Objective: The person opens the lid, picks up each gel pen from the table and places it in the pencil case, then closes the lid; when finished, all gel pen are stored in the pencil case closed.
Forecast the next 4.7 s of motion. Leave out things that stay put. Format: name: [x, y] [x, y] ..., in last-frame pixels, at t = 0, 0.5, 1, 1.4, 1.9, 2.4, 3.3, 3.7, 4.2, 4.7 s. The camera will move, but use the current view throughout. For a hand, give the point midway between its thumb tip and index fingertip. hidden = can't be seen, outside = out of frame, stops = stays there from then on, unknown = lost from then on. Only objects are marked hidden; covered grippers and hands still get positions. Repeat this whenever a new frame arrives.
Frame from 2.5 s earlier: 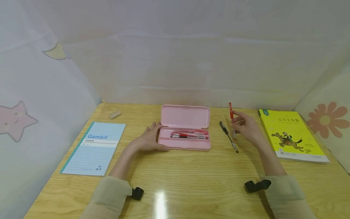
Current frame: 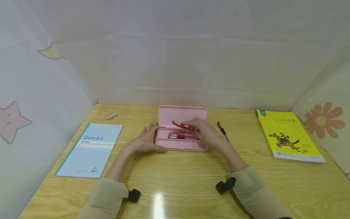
black gel pen: [226, 136] [226, 136] [226, 136] [226, 136] [226, 136] [226, 136] [226, 137] [227, 138] [227, 135] [226, 124]
right hand: [182, 128] [183, 132] [186, 128] [198, 118] [216, 117] [219, 122] [218, 131] [220, 133] [219, 131] [220, 118]

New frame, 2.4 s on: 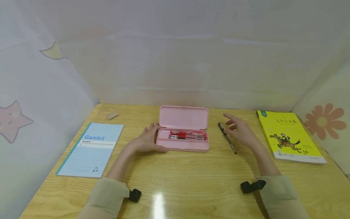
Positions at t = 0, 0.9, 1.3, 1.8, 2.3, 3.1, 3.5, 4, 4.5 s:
black gel pen: [227, 137] [227, 137] [228, 138] [228, 135] [226, 124] [202, 117] [184, 117] [188, 123] [185, 128]
right hand: [219, 122] [219, 131] [220, 133] [220, 131] [221, 119] [196, 112] [177, 113] [181, 120] [181, 126]

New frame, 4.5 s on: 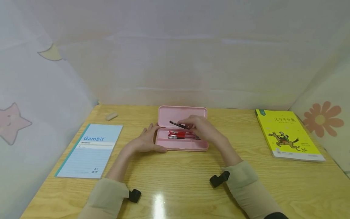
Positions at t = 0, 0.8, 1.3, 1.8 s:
right hand: [180, 126] [183, 126] [200, 102] [200, 101]

